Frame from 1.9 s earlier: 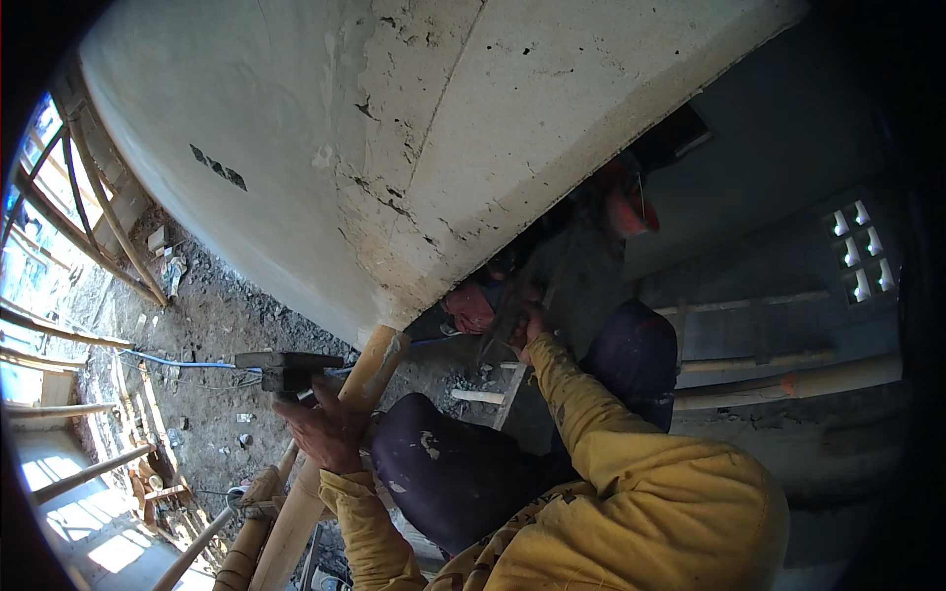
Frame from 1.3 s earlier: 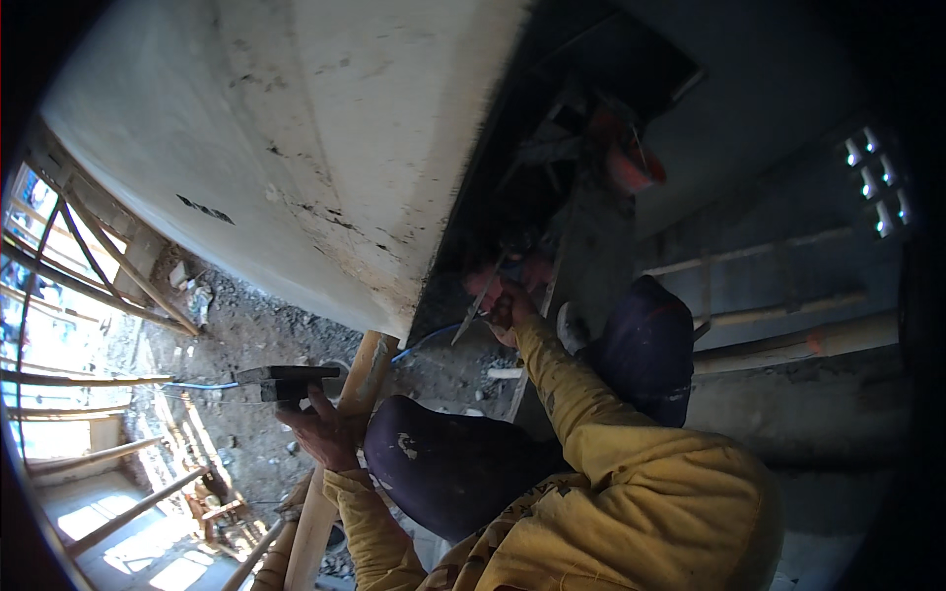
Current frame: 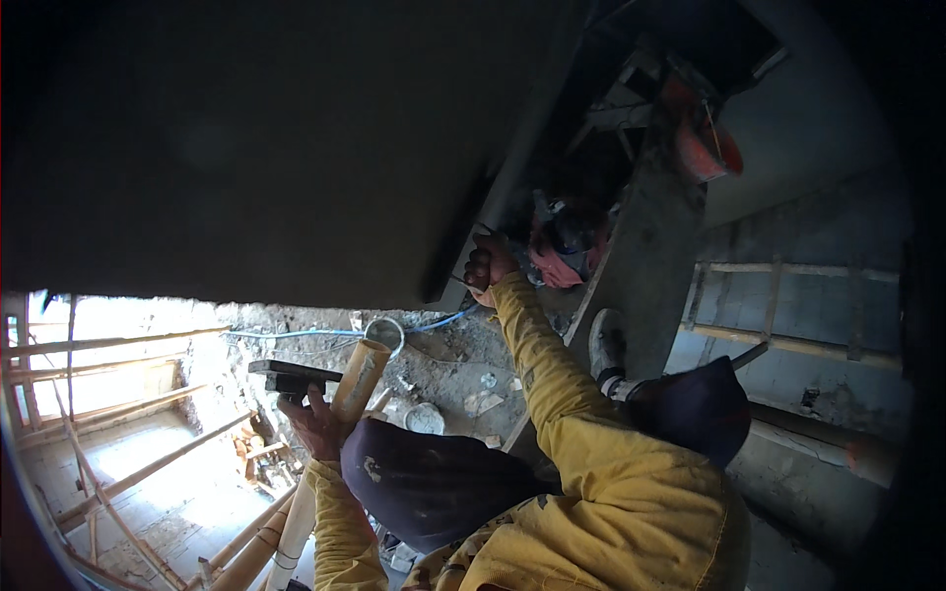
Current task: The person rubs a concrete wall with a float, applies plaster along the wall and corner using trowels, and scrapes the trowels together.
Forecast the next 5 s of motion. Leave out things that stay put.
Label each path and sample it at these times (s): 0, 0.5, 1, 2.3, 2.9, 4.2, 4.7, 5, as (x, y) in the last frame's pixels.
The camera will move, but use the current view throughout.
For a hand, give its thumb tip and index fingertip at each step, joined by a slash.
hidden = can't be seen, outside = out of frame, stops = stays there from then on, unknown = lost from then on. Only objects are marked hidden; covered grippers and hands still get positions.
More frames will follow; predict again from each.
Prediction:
steel finishing trowel: (470, 244) (475, 144) hidden (505, 135) outside (457, 266) (463, 219) (463, 111)
black rectangular plastering float: (294, 375) (302, 364) (307, 359) (275, 399) (270, 561) outside outside outside
left hand: (315, 387)/(294, 385) (319, 377)/(301, 381) (319, 374)/(303, 377) (286, 403)/(270, 411) (282, 569)/(280, 572) outside outside outside
right hand: (476, 236)/(489, 252) (512, 94)/(525, 107) unknown

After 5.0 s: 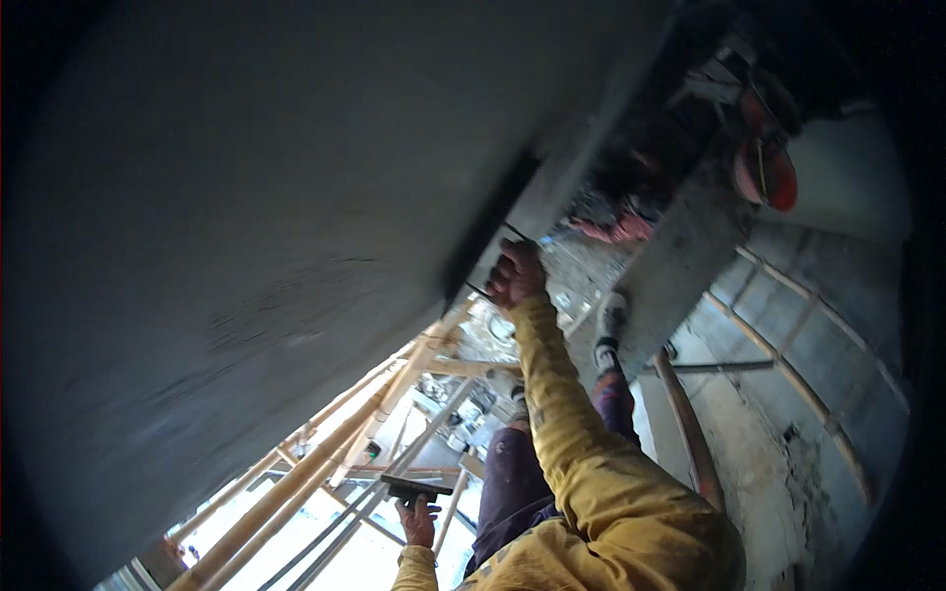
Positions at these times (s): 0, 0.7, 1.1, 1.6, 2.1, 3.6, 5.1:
steel finishing trowel: (495, 236) hidden hidden (396, 142) hidden hidden (870, 248)
black rectangular plastering float: (415, 489) (385, 477) (383, 465) (377, 456) (381, 459) (379, 449) (721, 324)
left hand: (421, 496)/(412, 495) (390, 485)/(381, 481) (389, 478)/(378, 473) (384, 471)/(375, 464) (389, 470)/(379, 467) (389, 462)/(379, 460) (664, 370)/(708, 341)
right hand: (504, 240)/(516, 256) (73, 426)/(96, 401) (122, 347)/(142, 164) (414, 238)/(434, 264) unknown

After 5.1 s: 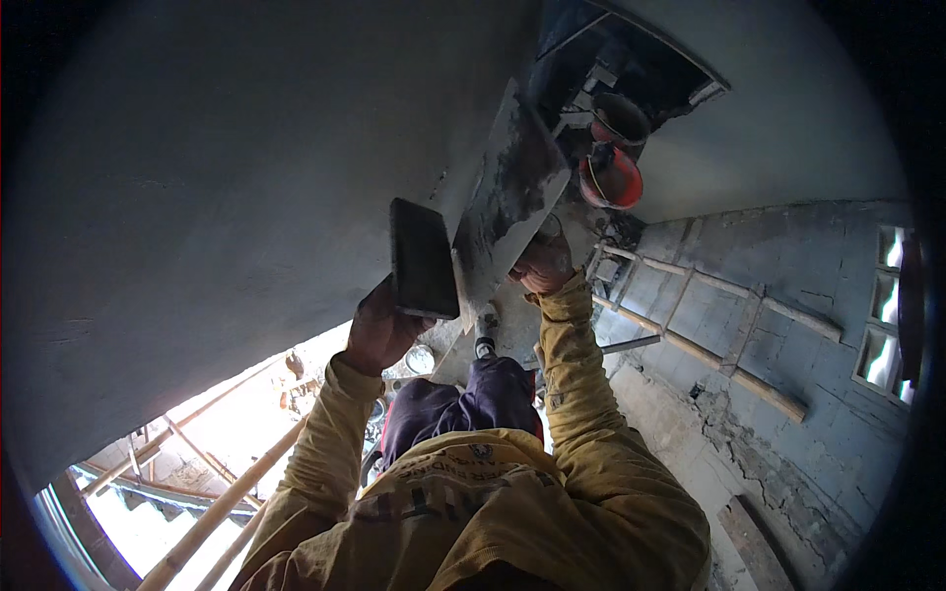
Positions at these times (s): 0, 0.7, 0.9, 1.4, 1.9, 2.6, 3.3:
steel finishing trowel: (510, 192) (538, 250) (617, 225) (642, 184) (636, 262) (666, 191) (661, 128)
black rectangular plastering float: (423, 259) (477, 180) (491, 203) (566, 237) (572, 179) (609, 133) (627, 119)
left hand: (392, 280)/(422, 269) (433, 200)/(478, 189) (446, 216)/(486, 211) (524, 244)/(551, 247) (547, 181)/(575, 184) (586, 136)/(606, 137) (626, 137)/(623, 123)
right hand: (509, 240)/(516, 227) (558, 282)/(568, 277) (616, 252)/(621, 258) (637, 221)/(642, 215) (640, 274)/(647, 282) (661, 233)/(667, 215) (651, 140)/(656, 136)

